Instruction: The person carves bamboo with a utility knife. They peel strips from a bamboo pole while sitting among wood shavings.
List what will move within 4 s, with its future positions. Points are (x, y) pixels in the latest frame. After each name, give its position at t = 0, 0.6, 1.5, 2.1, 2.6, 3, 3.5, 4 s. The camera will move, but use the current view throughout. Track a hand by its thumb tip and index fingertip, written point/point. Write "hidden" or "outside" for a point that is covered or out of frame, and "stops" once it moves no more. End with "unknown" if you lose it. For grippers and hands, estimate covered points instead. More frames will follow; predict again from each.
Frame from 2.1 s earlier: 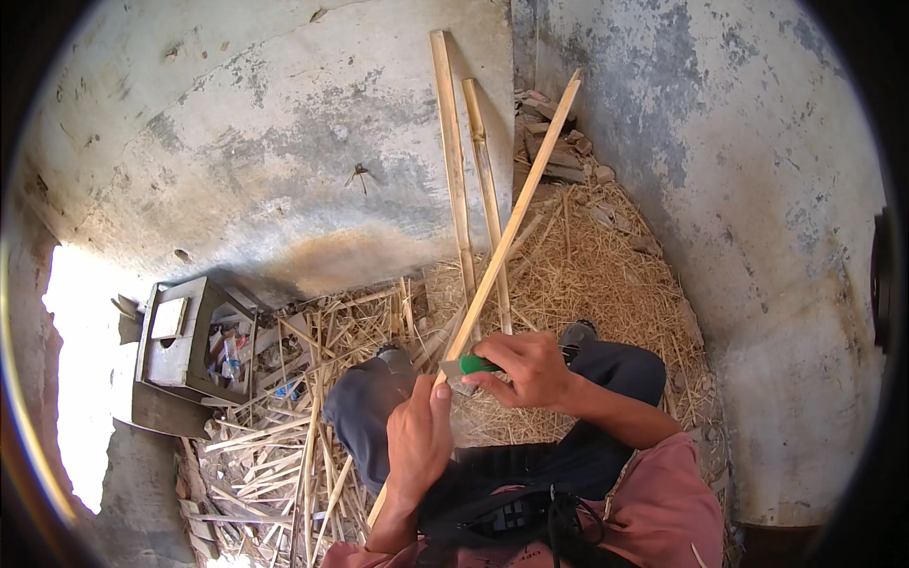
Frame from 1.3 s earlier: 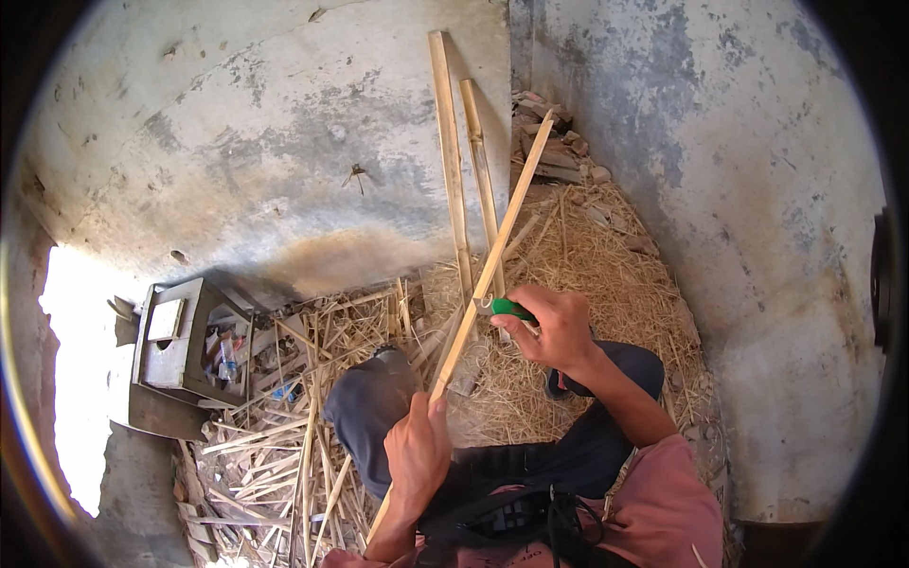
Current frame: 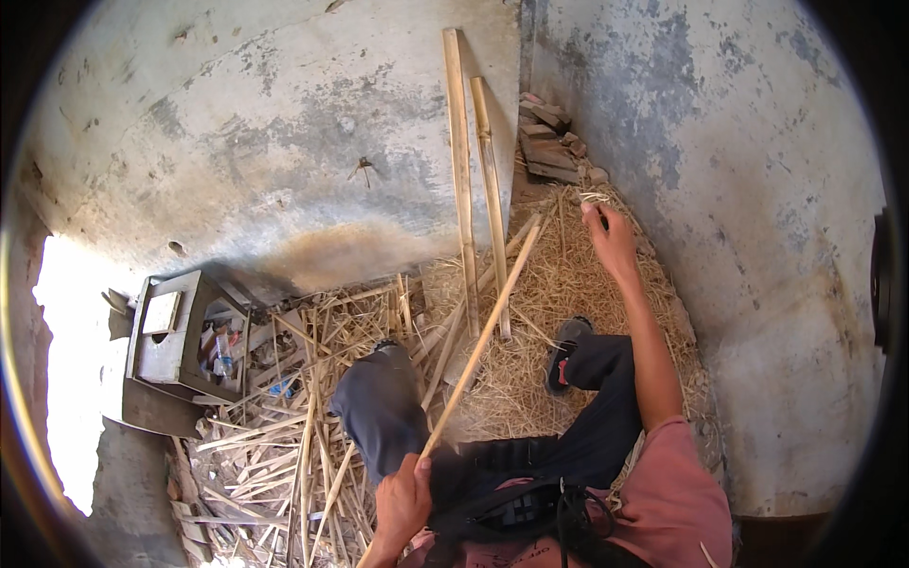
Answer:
long split bamboo strip: (466, 372) (447, 323) (453, 313) (470, 307) (467, 313) (470, 313) (464, 337) (471, 316)
green utility knife: (599, 216) (593, 280) (520, 344) (478, 396) (481, 389) (486, 382) (523, 350) (480, 394)
left hand: (422, 458)/(422, 470) (403, 412)/(433, 437) (457, 413)/(445, 400) (449, 410)/(433, 399) (446, 408)/(425, 396) (444, 412)/(426, 396) (447, 423)/(441, 415) (443, 411)/(426, 400)
right hand: (573, 216)/(579, 225) (573, 308)/(574, 265) (507, 357)/(511, 343) (466, 413)/(476, 388) (468, 405)/(481, 383) (475, 395)/(489, 376) (513, 361)/(519, 343) (468, 408)/(478, 387)

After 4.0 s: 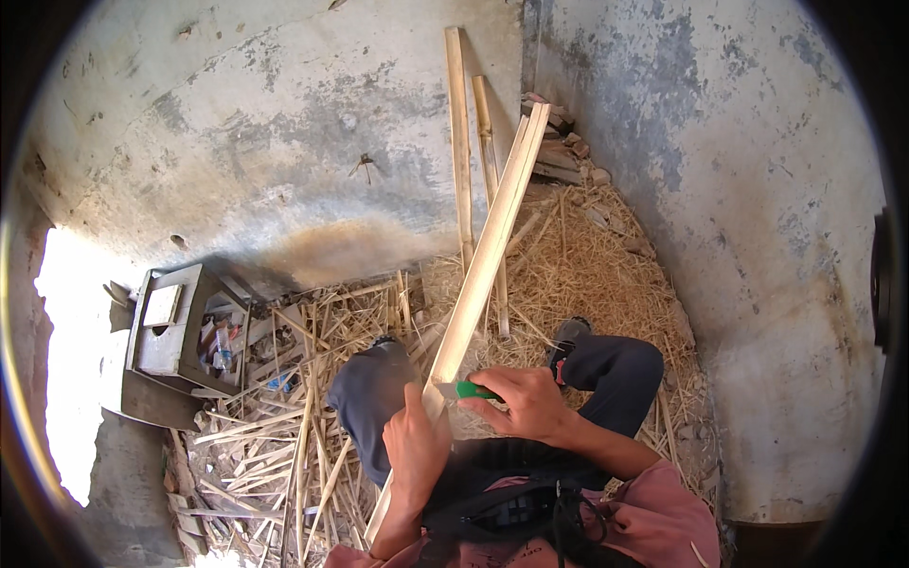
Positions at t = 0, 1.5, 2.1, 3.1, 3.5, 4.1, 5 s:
long split bamboo strip: (467, 312) (470, 335) (477, 362) (482, 311) (483, 309) (491, 310) (498, 321)
green utility knife: (474, 390) (490, 377) (537, 325) (488, 387) (482, 393) (483, 399) (494, 395)
left hand: (438, 407)/(421, 396) (436, 430)/(419, 409) (434, 450)/(427, 445) (456, 407)/(443, 406) (464, 405)/(443, 406) (468, 404)/(454, 400) (461, 424)/(462, 412)
right hand: (462, 404)/(473, 384) (479, 390)/(493, 371) (523, 332)/(534, 316) (477, 401)/(488, 380) (473, 407)/(478, 383) (476, 413)/(482, 389) (484, 408)/(498, 387)

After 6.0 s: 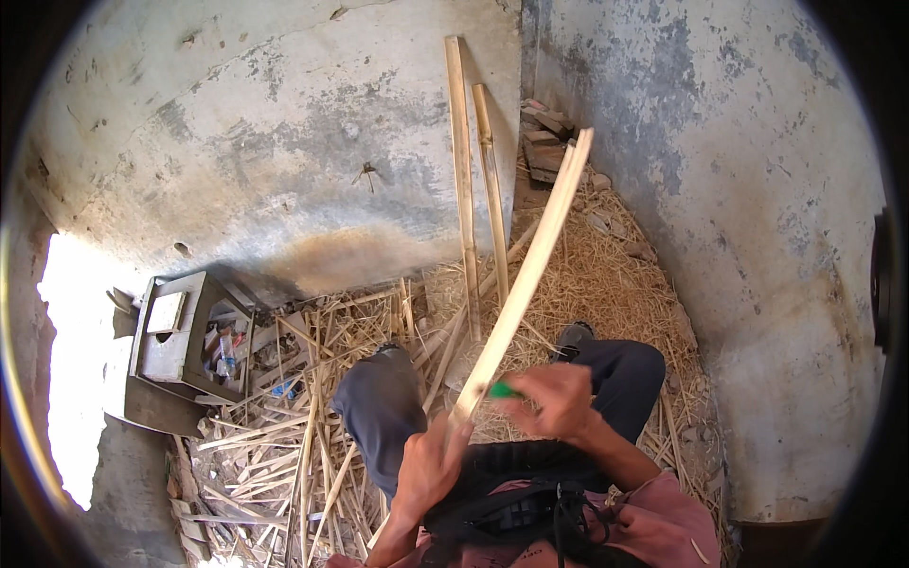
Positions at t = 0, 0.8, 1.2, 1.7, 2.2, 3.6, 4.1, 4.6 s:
long split bamboo strip: (503, 332) (482, 349) (494, 326) (502, 320) (502, 332) (485, 375) (455, 387) (457, 330)
green utility knife: (504, 390) (544, 341) (491, 400) (495, 399) (498, 401) (556, 314) (600, 212) (496, 353)
left hand: (463, 431)/(459, 431) (454, 431)/(430, 434) (470, 412)/(443, 412) (477, 416)/(446, 423) (471, 424)/(450, 426) (450, 461)/(433, 470) (434, 458)/(415, 473) (451, 404)/(428, 406)
right hand: (509, 382)/(520, 364) (531, 349)/(539, 334) (481, 413)/(488, 390) (483, 412)/(496, 390) (489, 414)/(504, 389) (549, 314)/(557, 305) (587, 209)/(591, 210) (483, 368)/(490, 345)

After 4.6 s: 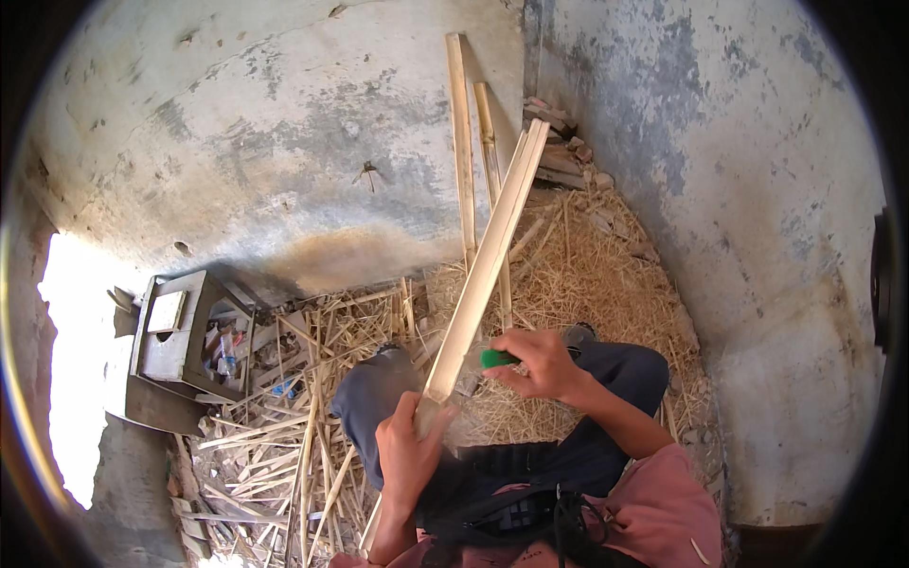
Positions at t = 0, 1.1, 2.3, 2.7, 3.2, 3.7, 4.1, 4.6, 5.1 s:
long split bamboo strip: (459, 334) (472, 322) (482, 382) (434, 349) (455, 339) (454, 342) (449, 354) (455, 382) (459, 397)
green utility knife: (498, 358) (494, 364) (601, 241) (501, 336) (481, 371) (487, 358) (495, 347) (540, 291) (563, 264)
left hand: (452, 408)/(429, 410) (458, 401)/(439, 411) (450, 465)/(426, 473) (434, 424)/(409, 436) (455, 401)/(426, 409) (448, 400)/(420, 417) (444, 417)/(417, 433) (442, 449)/(416, 466) (449, 465)/(423, 470)
right hand: (485, 372)/(492, 350) (480, 382)/(488, 358) (580, 247)/(580, 247) (490, 347)/(495, 329) (470, 384)/(475, 362) (476, 370)/(483, 348) (480, 361)/(488, 342) (525, 296)/(531, 287) (550, 263)/(552, 263)

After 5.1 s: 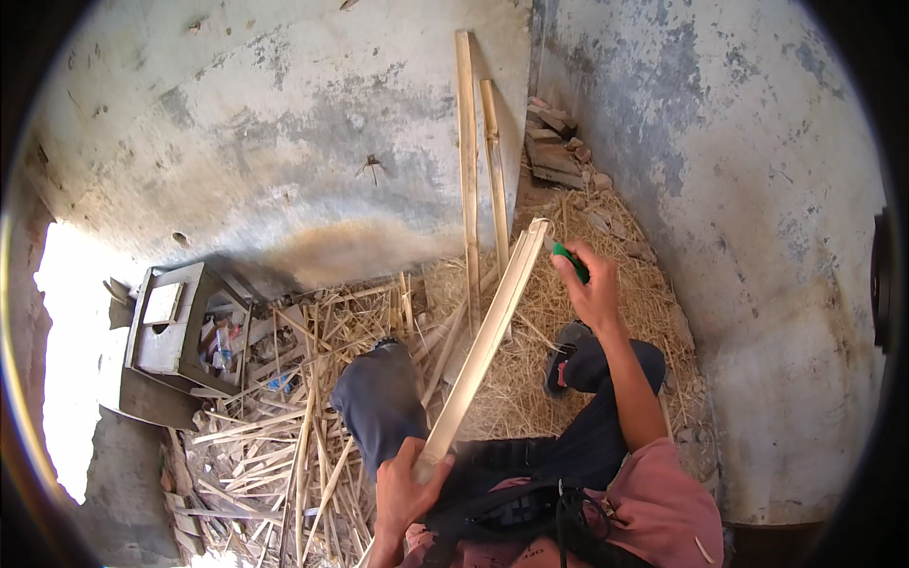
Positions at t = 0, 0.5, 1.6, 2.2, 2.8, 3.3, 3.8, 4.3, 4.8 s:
long split bamboo strip: (463, 389) (488, 385) (475, 395) (456, 390) (449, 392) (454, 429) (428, 416) (438, 401) (442, 394)
green utility knife: (568, 258) (577, 261) (559, 294) (509, 354) (499, 353) (555, 278) (517, 330) (494, 359) (491, 362)
left hand: (452, 458)/(426, 462) (478, 447)/(463, 429) (493, 399)/(478, 382) (480, 386)/(462, 378) (467, 377)/(458, 391) (471, 417)/(461, 432) (450, 403)/(429, 418) (464, 388)/(439, 404) (464, 384)/(441, 400)
right hand: (556, 257)/(556, 257) (566, 266)/(560, 256) (531, 308)/(530, 272) (496, 370)/(506, 346) (488, 368)/(500, 347) (547, 281)/(552, 277) (504, 340)/(510, 323) (481, 374)/(491, 353) (478, 375)/(490, 356)

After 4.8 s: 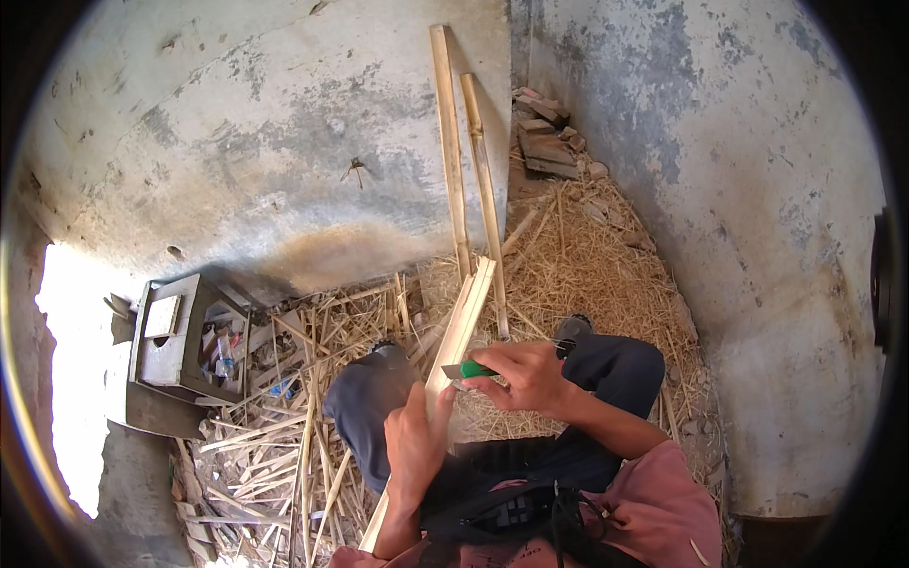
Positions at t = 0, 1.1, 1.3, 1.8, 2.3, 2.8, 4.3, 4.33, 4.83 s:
long split bamboo strip: (429, 402) (412, 425) (420, 416) (423, 409) (426, 439) (419, 418) (414, 428) (415, 426) (422, 415)
green utility knife: (476, 369) (497, 336) (478, 367) (479, 361) (557, 268) (478, 366) (490, 341) (486, 348) (472, 373)
left hand: (450, 391)/(429, 408) (433, 412)/(412, 429) (444, 402)/(419, 420) (448, 397)/(422, 416) (446, 432)/(423, 446) (443, 407)/(419, 423) (441, 415)/(418, 429) (441, 413)/(418, 427) (439, 403)/(430, 419)
right hand: (463, 383)/(475, 363) (484, 346)/(491, 330) (464, 381)/(474, 361) (466, 374)/(477, 354) (536, 278)/(540, 274) (464, 379)/(473, 357) (479, 353)/(485, 335) (473, 363)/(479, 343) (464, 387)/(467, 364)

